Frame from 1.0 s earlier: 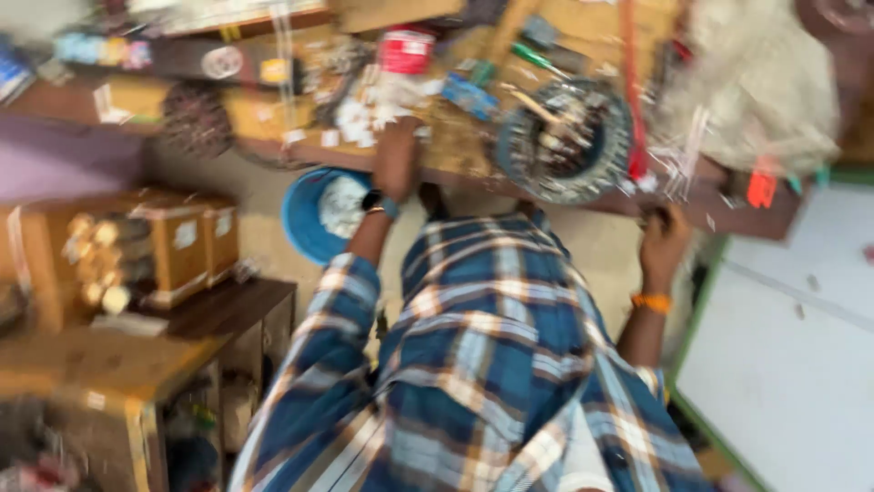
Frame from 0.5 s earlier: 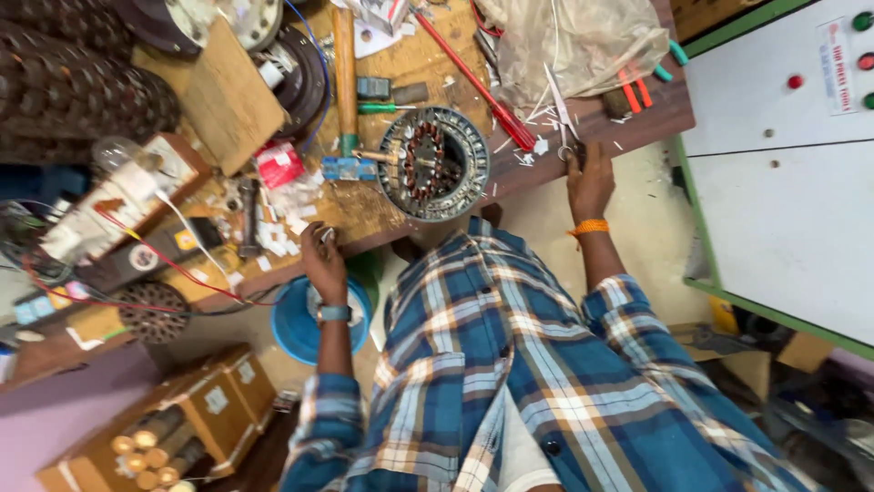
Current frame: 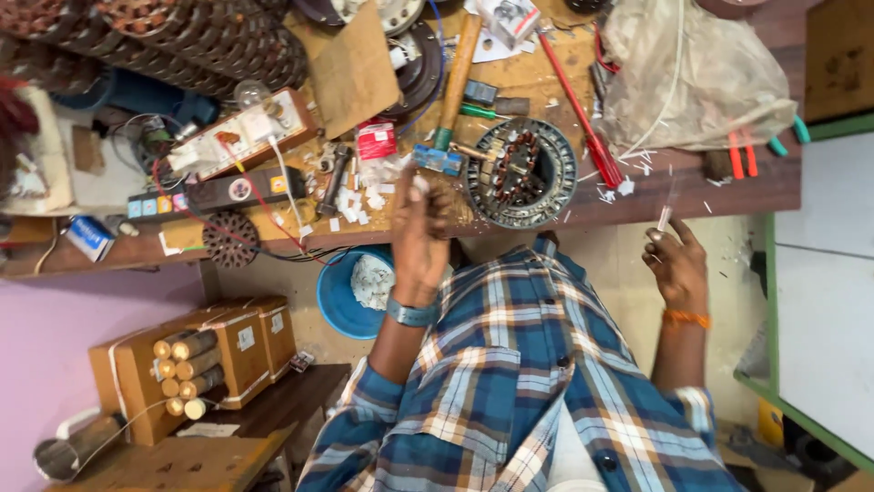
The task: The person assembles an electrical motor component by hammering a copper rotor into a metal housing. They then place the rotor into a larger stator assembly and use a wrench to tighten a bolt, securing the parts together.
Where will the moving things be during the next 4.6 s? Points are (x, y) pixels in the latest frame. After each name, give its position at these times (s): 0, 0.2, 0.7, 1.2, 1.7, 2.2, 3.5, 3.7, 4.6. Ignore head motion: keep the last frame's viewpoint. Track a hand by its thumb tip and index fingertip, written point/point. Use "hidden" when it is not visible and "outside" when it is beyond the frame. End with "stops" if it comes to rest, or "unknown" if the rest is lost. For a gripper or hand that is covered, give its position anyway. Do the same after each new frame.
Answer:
metal scissors: (664, 219) (647, 230) (573, 240) (572, 240) (662, 149) (658, 165) stops
small white insulation paper piece: (421, 183) (517, 188) (558, 183) (556, 183) (530, 182) (544, 223) (503, 173) hidden hidden
left hand: (419, 192)/(421, 173) (496, 186)/(505, 173) (551, 180)/(557, 175) (550, 178)/(554, 176) (532, 192)/(533, 186) (542, 227)/(542, 225) (502, 191)/(485, 153) (501, 186)/(492, 148) (517, 158)/(492, 137)
right hand: (650, 236)/(666, 216) (628, 246)/(630, 230) (562, 297)/(549, 258) (567, 288)/(554, 265) (658, 196)/(687, 174) (563, 221)/(561, 206) (514, 174)/(516, 170) (509, 161)/(514, 155) (588, 183)/(582, 175)

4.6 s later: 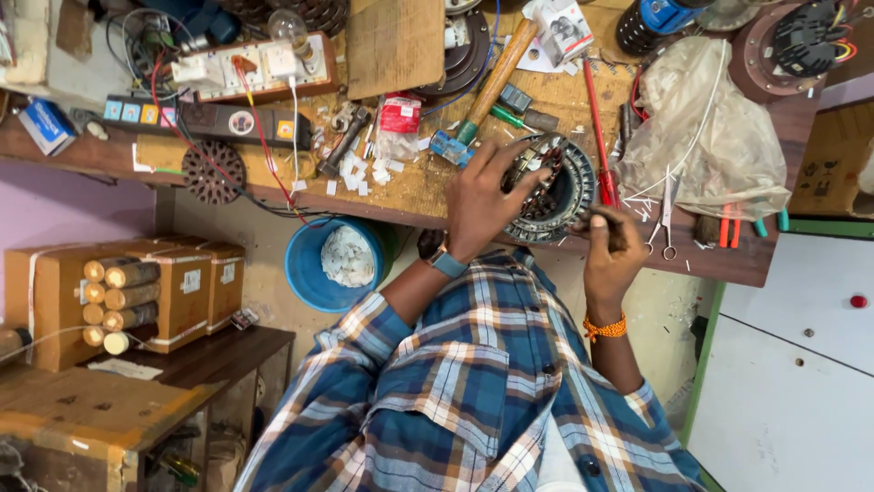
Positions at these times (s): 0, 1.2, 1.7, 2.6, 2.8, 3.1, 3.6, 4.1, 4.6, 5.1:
metal scissors: (665, 219) (665, 219) (665, 219) (665, 219) (665, 219) (660, 222) (678, 262) (548, 238) (547, 238) (636, 215)
small white insulation paper piece: hidden hidden hidden (434, 231) (444, 235) (447, 200) (450, 187) (535, 199) (533, 195) (532, 184)
left hand: (543, 172)/(524, 145) (537, 166)/(521, 144) (536, 169)/(517, 155) (433, 248)/(429, 218) (434, 238)/(437, 228) (443, 201)/(437, 199) (443, 183)/(451, 173) (530, 193)/(534, 188) (531, 188)/(535, 184) (524, 186)/(532, 187)
right hand: (597, 215)/(593, 206) (625, 223)/(620, 216) (630, 227)/(625, 219) (664, 256)/(663, 254) (667, 246)/(672, 248) (645, 250)/(665, 238) (635, 289)/(639, 273) (526, 306)/(521, 272) (531, 299)/(523, 265) (616, 246)/(637, 223)

